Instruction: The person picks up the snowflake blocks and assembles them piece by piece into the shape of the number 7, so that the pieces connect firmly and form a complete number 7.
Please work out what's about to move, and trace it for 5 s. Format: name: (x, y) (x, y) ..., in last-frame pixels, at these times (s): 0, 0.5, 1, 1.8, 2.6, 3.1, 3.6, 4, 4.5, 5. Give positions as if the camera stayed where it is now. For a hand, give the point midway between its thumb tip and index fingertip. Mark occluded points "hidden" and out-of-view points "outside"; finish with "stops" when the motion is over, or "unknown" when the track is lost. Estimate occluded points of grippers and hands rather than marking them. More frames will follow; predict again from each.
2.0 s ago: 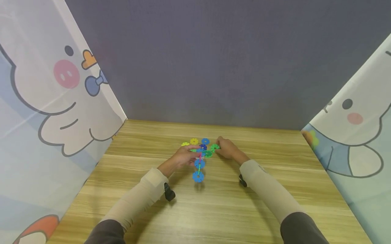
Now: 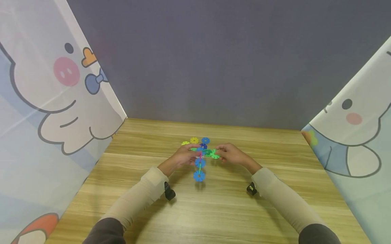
right hand: (214, 154) (215, 155) (215, 155) (213, 152) (213, 144) (209, 140) (206, 140) (205, 141) (207, 142) (209, 142)

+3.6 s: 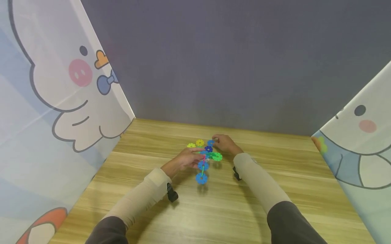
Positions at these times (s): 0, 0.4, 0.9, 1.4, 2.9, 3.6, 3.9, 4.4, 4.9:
light blue snowflake block: (211, 143) (211, 143) (213, 143) (215, 143) (224, 151) (225, 155) stops
right hand: (212, 142) (211, 143) (213, 144) (215, 145) (225, 154) (226, 159) stops

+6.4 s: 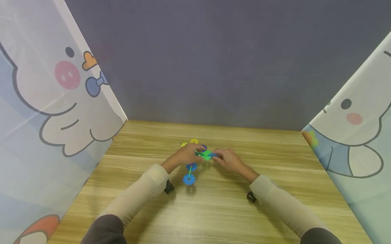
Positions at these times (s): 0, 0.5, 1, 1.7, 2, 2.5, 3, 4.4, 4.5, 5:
multicolored snowflake block assembly: (192, 165) (191, 167) (188, 168) (184, 172) (184, 172) (184, 172) (184, 170) (188, 169) stops
green snowflake block: (207, 155) (207, 156) (204, 157) (200, 162) (200, 161) (201, 162) (200, 161) (203, 158) stops
light blue snowflake block: (214, 155) (212, 157) (209, 158) (205, 162) (205, 162) (206, 162) (205, 161) (208, 158) stops
green snowflake block: hidden hidden hidden (207, 154) (207, 154) (208, 154) (209, 154) (214, 158) stops
left hand: (204, 157) (206, 160) (202, 161) (199, 165) (199, 164) (200, 165) (199, 164) (202, 161) stops

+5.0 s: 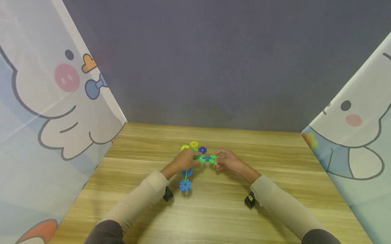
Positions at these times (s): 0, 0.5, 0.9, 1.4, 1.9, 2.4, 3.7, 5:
green snowflake block: (213, 159) (212, 159) (211, 162) (211, 166) (210, 166) (210, 166) (209, 164) (208, 160)
dark blue snowflake block: (202, 150) (202, 150) (202, 150) (202, 150) (202, 149) (203, 149) (211, 153) (217, 158)
right hand: (214, 160) (212, 161) (211, 162) (208, 152) (203, 151) (201, 152) (211, 155) (217, 162)

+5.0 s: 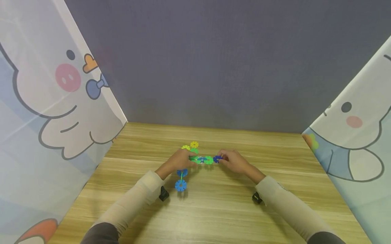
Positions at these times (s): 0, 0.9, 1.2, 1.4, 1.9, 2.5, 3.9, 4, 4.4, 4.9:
multicolored snowflake block assembly: (183, 171) (183, 171) (184, 171) (183, 171) (182, 170) (181, 174) (175, 177) (174, 178) (171, 180) (170, 180)
green snowflake block: (208, 161) (210, 160) (210, 159) (210, 159) (208, 160) (207, 161) (204, 164) (202, 164) (199, 166) (198, 166)
dark blue snowflake block: (218, 159) (218, 159) (217, 158) (217, 157) (216, 159) (215, 160) (210, 164) (207, 163) (204, 165) (204, 166)
right hand: (218, 163) (216, 163) (215, 163) (215, 162) (214, 164) (213, 165) (210, 168) (209, 167) (209, 160) (201, 154)

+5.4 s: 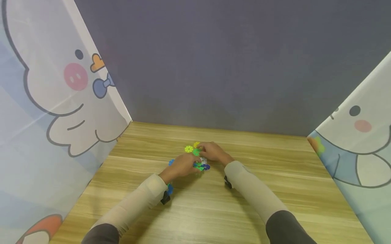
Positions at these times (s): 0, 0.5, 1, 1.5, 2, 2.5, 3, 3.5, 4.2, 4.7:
green snowflake block: (197, 152) (197, 152) (201, 150) (207, 152) (211, 155) (214, 159) (215, 162) (215, 163) stops
right hand: (197, 152) (194, 153) (199, 152) (206, 154) (211, 157) (214, 160) (215, 163) (215, 164) (212, 162) (212, 165)

